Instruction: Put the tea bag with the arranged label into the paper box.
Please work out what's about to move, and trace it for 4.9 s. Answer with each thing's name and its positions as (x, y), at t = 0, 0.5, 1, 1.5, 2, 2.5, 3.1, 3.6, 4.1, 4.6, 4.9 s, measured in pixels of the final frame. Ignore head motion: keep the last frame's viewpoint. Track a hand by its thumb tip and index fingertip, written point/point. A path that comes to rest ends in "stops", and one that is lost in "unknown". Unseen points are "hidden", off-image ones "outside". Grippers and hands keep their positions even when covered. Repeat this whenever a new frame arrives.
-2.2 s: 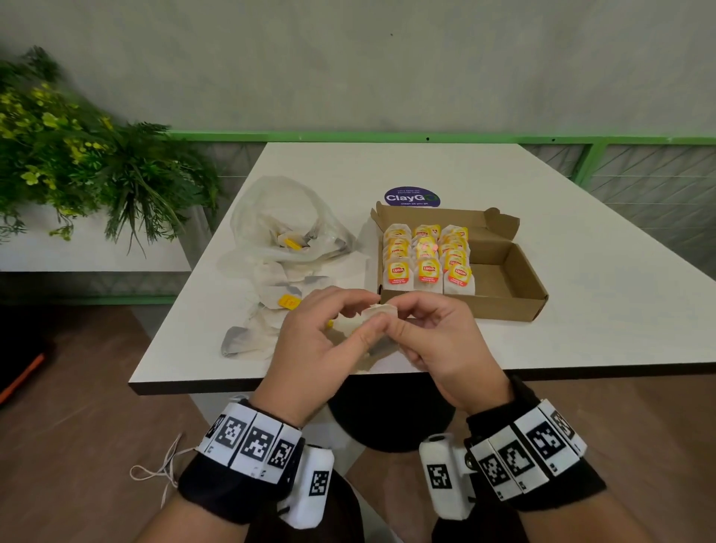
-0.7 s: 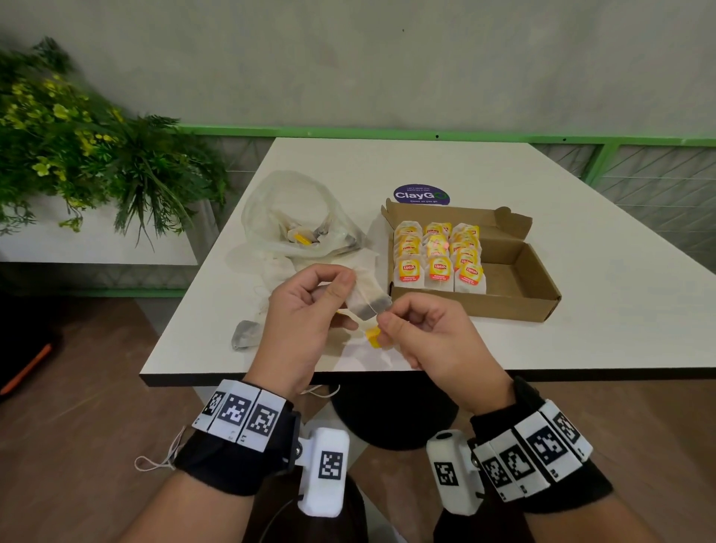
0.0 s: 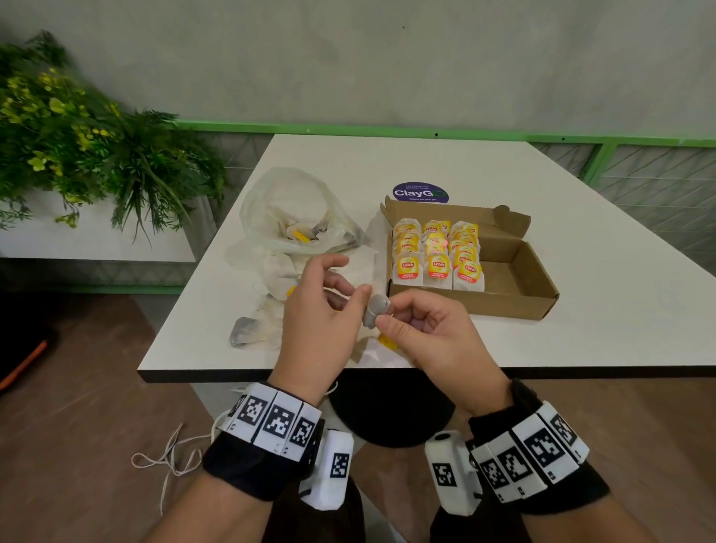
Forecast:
tea bag with yellow and red label: (376, 309) (377, 304) (371, 306) (370, 307) (369, 308) (386, 306) (385, 311) (386, 314) (388, 321) (381, 322) (380, 321)
left hand: (364, 285)/(351, 264) (379, 302)/(382, 308) (363, 287)/(361, 318) (364, 288)/(372, 310) (357, 291)/(362, 309) (377, 297)/(367, 274) (386, 322)/(392, 296) (381, 313)/(392, 302) (378, 302)/(385, 301) (375, 301)/(384, 303) (373, 298)/(388, 317)
right hand: (379, 320)/(378, 313) (389, 319)/(383, 314) (394, 310)/(394, 304) (393, 311)/(387, 298) (396, 309)/(392, 313) (401, 308)/(402, 307) (397, 305)/(397, 305) (398, 305)/(397, 306) (396, 313)/(396, 299) (388, 314)/(394, 306) (391, 311)/(392, 288)

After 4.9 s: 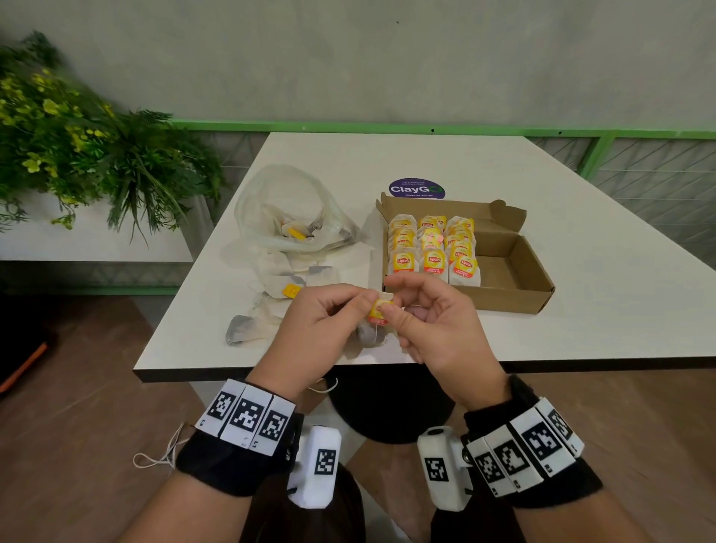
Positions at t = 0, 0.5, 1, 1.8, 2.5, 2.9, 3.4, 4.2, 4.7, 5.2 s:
tea bag with yellow and red label: (376, 317) (384, 302) (383, 301) (384, 300) (386, 303) (388, 304) (432, 257) (467, 263) (474, 254) (469, 265)
left hand: (368, 294)/(384, 312) (378, 306)/(386, 304) (382, 304)/(370, 276) (383, 318)/(372, 309) (373, 313)/(374, 309) (379, 315)/(379, 313) (374, 309)/(375, 296) (395, 306)/(403, 302) (479, 268)/(479, 236) (467, 271)/(473, 257)
right hand: (386, 306)/(387, 284) (392, 299)/(394, 300) (395, 295)/(394, 296) (398, 296)/(398, 287) (395, 297)/(397, 290) (391, 300)/(393, 295) (446, 249)/(445, 240) (465, 257)/(466, 254) (466, 272)/(464, 255) (484, 255)/(488, 253)

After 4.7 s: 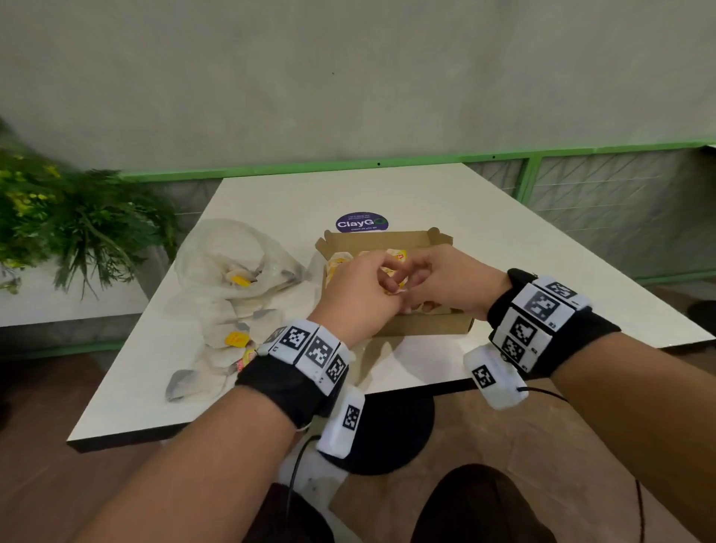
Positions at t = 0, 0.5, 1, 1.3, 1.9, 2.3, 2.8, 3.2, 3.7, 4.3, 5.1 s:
tea bag with yellow and red label: (401, 286) (399, 295) (402, 298) (403, 300) (396, 306) stops
tea bag with yellow label: hidden hidden hidden hidden hidden (223, 360) (223, 360) (223, 360) (209, 335) (219, 338) (232, 343)
tea bag with yellow label: hidden hidden hidden hidden hidden (263, 330) (263, 330) (263, 330) (263, 330) (271, 333) (281, 339)
left hand: (407, 299)/(403, 269) (398, 301)/(400, 289) (399, 293)/(402, 305) (407, 286)/(405, 298) (375, 291)/(370, 281) (377, 312)/(381, 325) (263, 337)/(266, 314) (226, 384)/(230, 348) (211, 335)/(220, 319) (274, 349)/(279, 350) (254, 331)/(263, 328)
right hand: (396, 302)/(394, 286) (413, 285)/(417, 282) (411, 304)/(409, 299) (413, 298)/(411, 289) (412, 302)/(410, 299) (399, 319)/(399, 309) (398, 284)/(391, 265) (275, 366)/(265, 337) (280, 354)/(279, 359) (300, 333)/(298, 337) (330, 315)/(332, 320)

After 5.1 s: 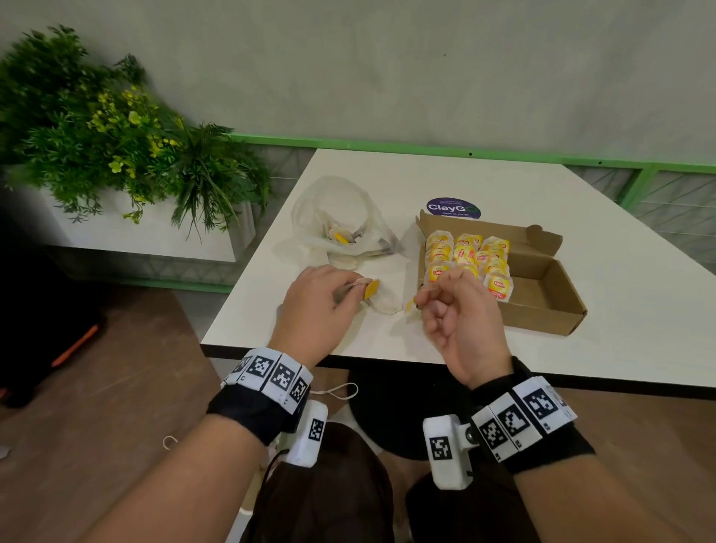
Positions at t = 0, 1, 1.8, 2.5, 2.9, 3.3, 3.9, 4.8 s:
tea bag with yellow label: (345, 291) (362, 298) (352, 303) (344, 306) (345, 307) (356, 337) stops
left hand: (364, 285)/(367, 285) (351, 297)/(361, 293) (393, 325)/(388, 279) (373, 305)/(377, 304) (374, 306)/(379, 304) (378, 301)/(383, 307) (368, 293)/(374, 300) (368, 299)/(369, 305)
right hand: (438, 283)/(442, 287) (407, 287)/(409, 279) (407, 289)/(403, 291) (406, 300)/(400, 297) (391, 305)/(392, 301) (383, 314)/(376, 309) (388, 308)/(383, 304) (388, 302)/(388, 289)

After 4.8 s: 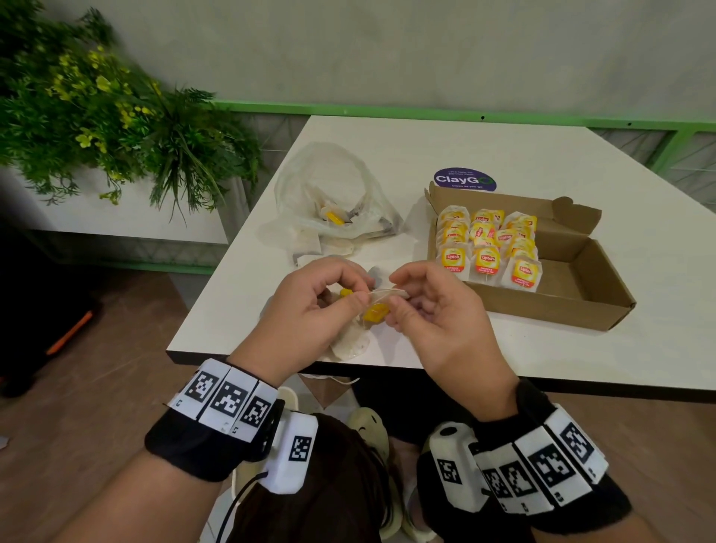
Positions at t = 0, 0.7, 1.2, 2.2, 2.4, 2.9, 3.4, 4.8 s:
left hand: (365, 295)/(366, 302) (363, 285)/(370, 289) (356, 276)/(363, 275) (363, 282)/(371, 281) (357, 279)/(362, 281) (364, 282)/(370, 281) (368, 296)/(377, 288) (358, 295)/(373, 294)
right hand: (389, 298)/(389, 282) (391, 307)/(402, 293) (391, 314)/(382, 314) (381, 281)/(379, 301) (393, 272)/(389, 295) (376, 283)/(381, 298) (369, 299)/(366, 287) (386, 289)/(381, 263)

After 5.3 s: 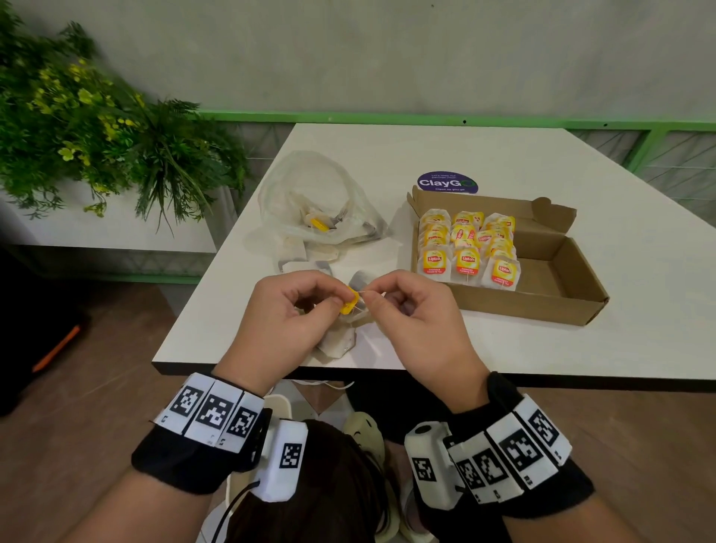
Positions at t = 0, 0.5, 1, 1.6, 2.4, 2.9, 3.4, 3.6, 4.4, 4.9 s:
tea bag with yellow label: (337, 339) (338, 326) (320, 294) (327, 287) (410, 296) (377, 248) (394, 293) (427, 340) (478, 437) (456, 412)
tea bag with yellow label: (360, 289) (360, 291) (373, 286) stops
left hand: (342, 300)/(354, 298) (338, 299)/(354, 269) (307, 273)/(309, 242) (347, 284)/(349, 282) (411, 277)/(412, 290) (363, 220)/(373, 223) (385, 286)/(385, 254) (415, 320)/(425, 293) (499, 441)/(508, 406) (475, 418)/(468, 350)
right hand: (365, 291)/(362, 297) (366, 303)/(361, 308) (418, 289)/(425, 294) (436, 278)/(440, 284) (399, 275)/(397, 271) (388, 347)/(380, 348) (495, 448)/(474, 427) (518, 469)/(511, 395) (522, 405)/(529, 339) (494, 393)/(498, 371)

